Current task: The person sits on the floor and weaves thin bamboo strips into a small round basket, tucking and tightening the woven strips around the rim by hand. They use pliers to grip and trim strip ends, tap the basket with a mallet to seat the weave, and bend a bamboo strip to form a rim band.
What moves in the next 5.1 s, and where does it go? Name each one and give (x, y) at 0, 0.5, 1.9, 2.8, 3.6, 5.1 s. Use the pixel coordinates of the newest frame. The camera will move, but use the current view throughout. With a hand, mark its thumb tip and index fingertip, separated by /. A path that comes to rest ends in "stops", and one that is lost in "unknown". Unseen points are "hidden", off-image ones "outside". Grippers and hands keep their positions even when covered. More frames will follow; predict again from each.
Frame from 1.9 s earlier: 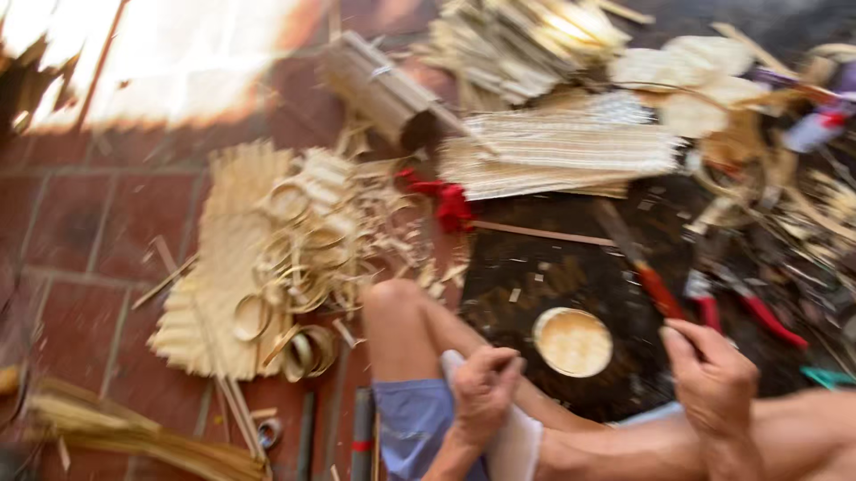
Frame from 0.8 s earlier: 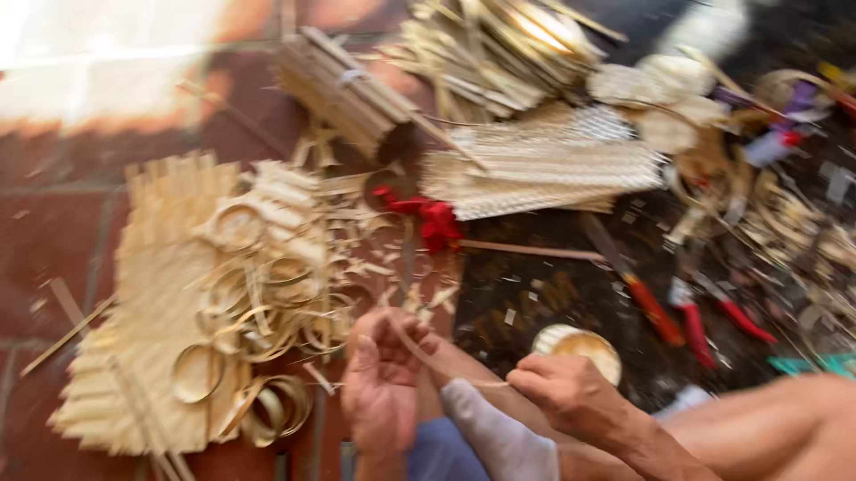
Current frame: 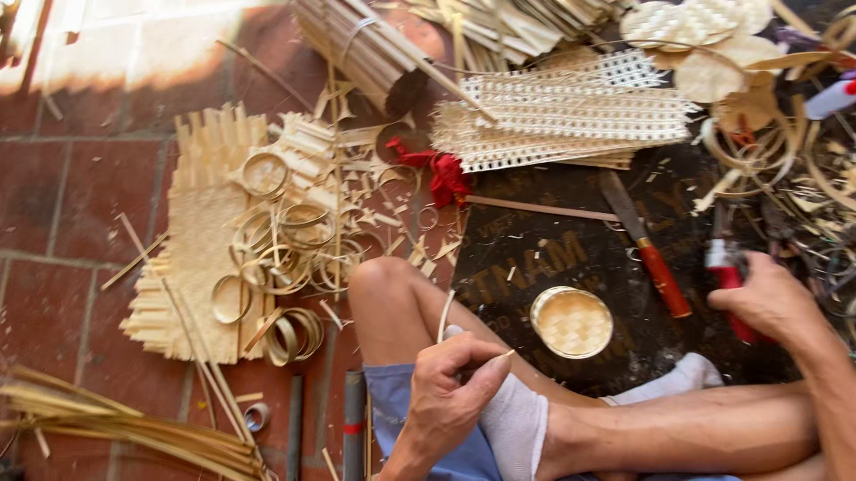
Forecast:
thin curved bamboo strip: (445, 318) (421, 315) (424, 324) (430, 294) (436, 313) (538, 399)
red-handled pruning shears: (726, 265) (603, 403) (706, 264) (714, 272) stops
black pliers: (768, 235) (768, 235) (768, 235) hidden (554, 377) (647, 400)
left hand: (503, 363)/(500, 364) (476, 363)/(477, 361) (426, 384)/(428, 372) (473, 323)/(483, 318) (521, 363)/(521, 353) (431, 400)/(434, 390)
right hand: (700, 292)/(735, 253) (587, 424)/(585, 361) (688, 284)/(734, 237) (738, 269)/(766, 250) (551, 387)/(564, 349) (624, 412)/(619, 394)

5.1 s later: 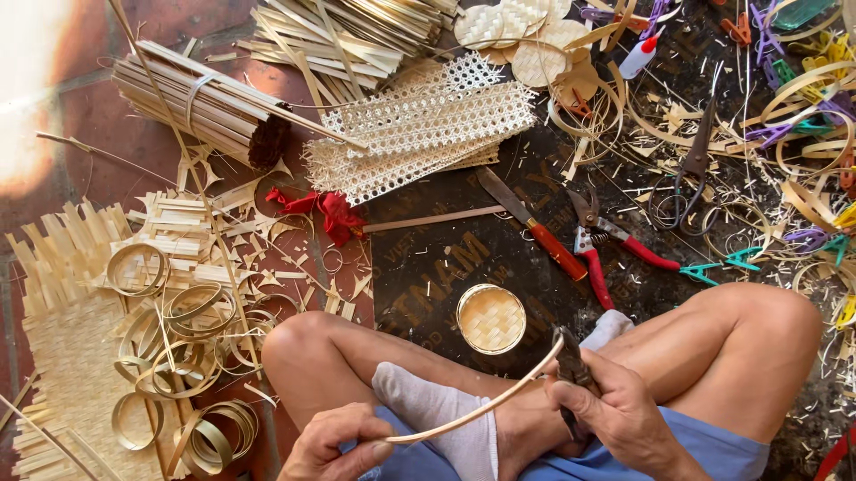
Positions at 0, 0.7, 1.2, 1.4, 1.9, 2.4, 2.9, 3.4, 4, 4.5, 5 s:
thin curved bamboo strip: (481, 409) (369, 367) (371, 375) (398, 364) (399, 372) (403, 376) (508, 418) (507, 324) (496, 292) (493, 294) (489, 292)
black pliers: (572, 374) (546, 372) (509, 381) (513, 393) (501, 390) (612, 379) (684, 401) stops
left hand: (380, 451)/(380, 440) (442, 400)/(449, 376) (473, 387)/(471, 373) (480, 394)/(478, 385) (477, 394)/(468, 389) (414, 419)/(414, 401) (340, 422)/(359, 418) (484, 419)/(498, 403) (496, 362)/(499, 343) (486, 364)/(495, 352) (494, 356)/(500, 345)
right hand: (557, 392)/(551, 376) (542, 392)/(544, 350) (514, 388)/(519, 353) (506, 415)/(505, 385) (502, 405)/(505, 373) (615, 407)/(629, 366) (637, 402)/(608, 375) (548, 386)/(556, 379) (529, 368)/(529, 357) (528, 365)/(524, 352) (523, 364)/(523, 355)

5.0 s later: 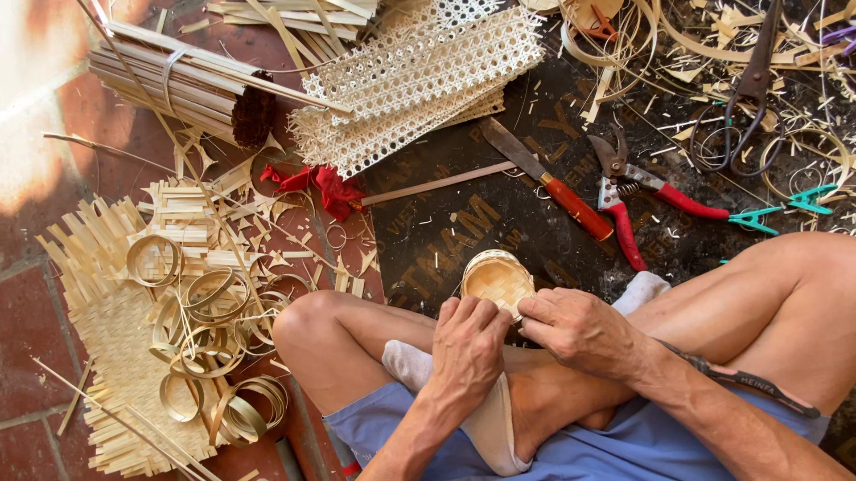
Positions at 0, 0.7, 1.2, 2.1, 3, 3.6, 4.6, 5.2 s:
left hand: (502, 331)/(508, 319) (486, 337)/(498, 322) (478, 339)/(493, 326) (478, 338)/(488, 330) (473, 337)/(475, 331) (478, 339)/(492, 322) (478, 343)/(494, 328) (474, 340)/(497, 327)
right hand: (534, 338)/(533, 329) (528, 338)/(533, 329) (516, 337)/(522, 337) (510, 330)/(519, 330) (522, 323)/(520, 318) (531, 327)/(527, 320) (502, 278)/(514, 269) (521, 291)/(509, 249)

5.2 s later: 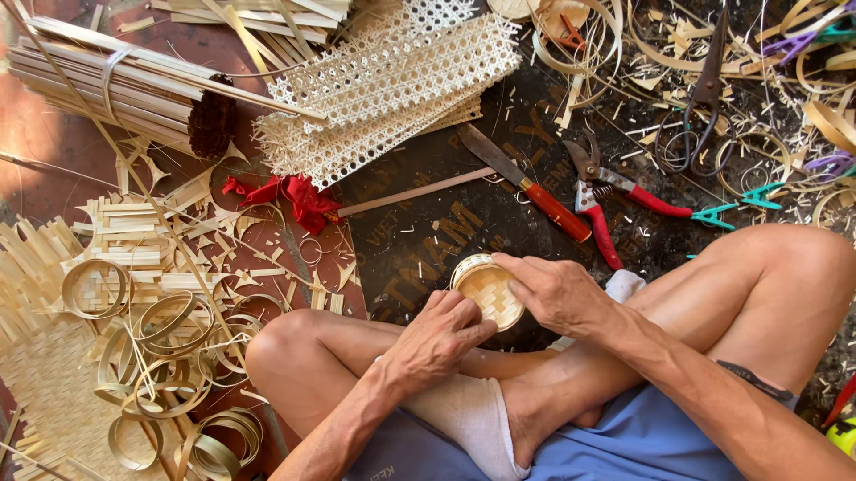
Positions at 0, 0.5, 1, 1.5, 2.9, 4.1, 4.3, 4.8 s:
left hand: (471, 342)/(493, 328) (473, 345)/(494, 330) (470, 341)/(491, 325) (475, 345)/(493, 327) (476, 346)/(492, 329) (476, 331)/(472, 328) stops
right hand: (513, 290)/(498, 250) (515, 302)/(507, 262) (514, 332)/(511, 322) (482, 279)/(490, 262) (517, 328)/(517, 316) (495, 324)/(503, 313) (500, 323)/(501, 310) (517, 316)/(510, 309)

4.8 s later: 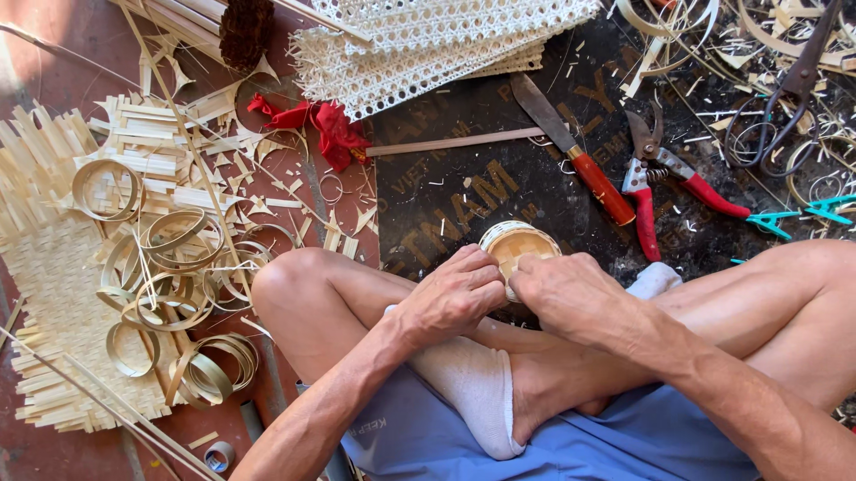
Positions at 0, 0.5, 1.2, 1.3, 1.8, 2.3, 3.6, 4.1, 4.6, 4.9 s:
thin curved bamboo strip: (519, 231) (525, 235) (524, 230) (525, 229) (526, 237) (528, 253) (519, 228) (539, 228) (532, 230) (531, 233)
left hand: (494, 306)/(489, 302) (495, 309)/(495, 302) (493, 309)/(495, 298) (494, 308)/(495, 298) (500, 319)/(513, 300) (503, 327)/(509, 311) (501, 311)/(526, 295) (501, 308)/(516, 294) stops
right hand: (538, 297)/(532, 289) (534, 304)/(537, 297) (548, 272)/(543, 261) (551, 283)/(547, 268) (554, 314)/(544, 295) (561, 326)/(548, 297) (548, 247)/(558, 248) (573, 261)/(573, 213) (558, 295)/(562, 282) (554, 298)/(567, 287)

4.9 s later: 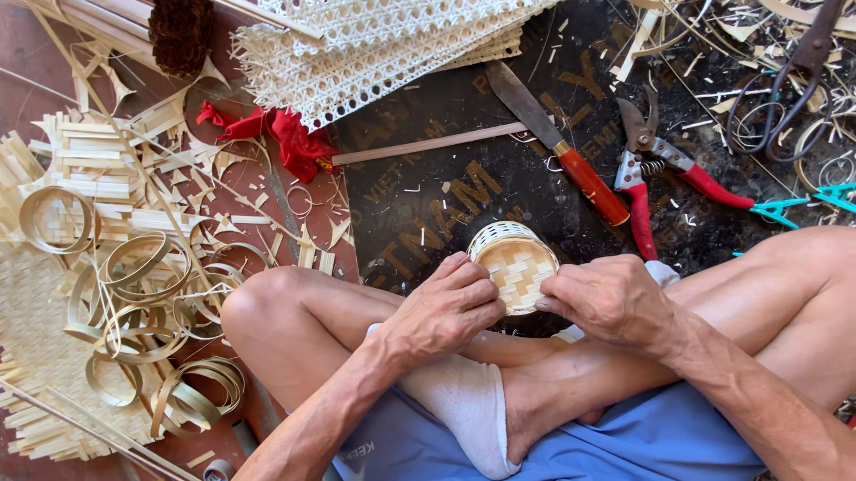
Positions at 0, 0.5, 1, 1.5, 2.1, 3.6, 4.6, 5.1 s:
thin curved bamboo strip: (514, 239) (516, 232) (523, 295) (495, 397) (389, 309) (371, 296) (499, 364) (556, 378)
red-handled pruning shears: (650, 166) (650, 166) (650, 166) (650, 166) (650, 166) (546, 406) (679, 170) (679, 170)
left hand: (487, 326)/(499, 310) (485, 324)/(503, 303) (512, 448)/(533, 434) outside/(415, 477) (454, 405)/(449, 398) (449, 386)/(437, 387) (362, 419)/(390, 412) outside/(492, 464)
right hand: (541, 307)/(555, 297) (544, 294)/(549, 284) (580, 326)/(541, 289) (540, 364)/(509, 340) (680, 396)/(730, 331) (576, 418)/(548, 363) (700, 354)/(694, 308) (638, 460)/(640, 446)

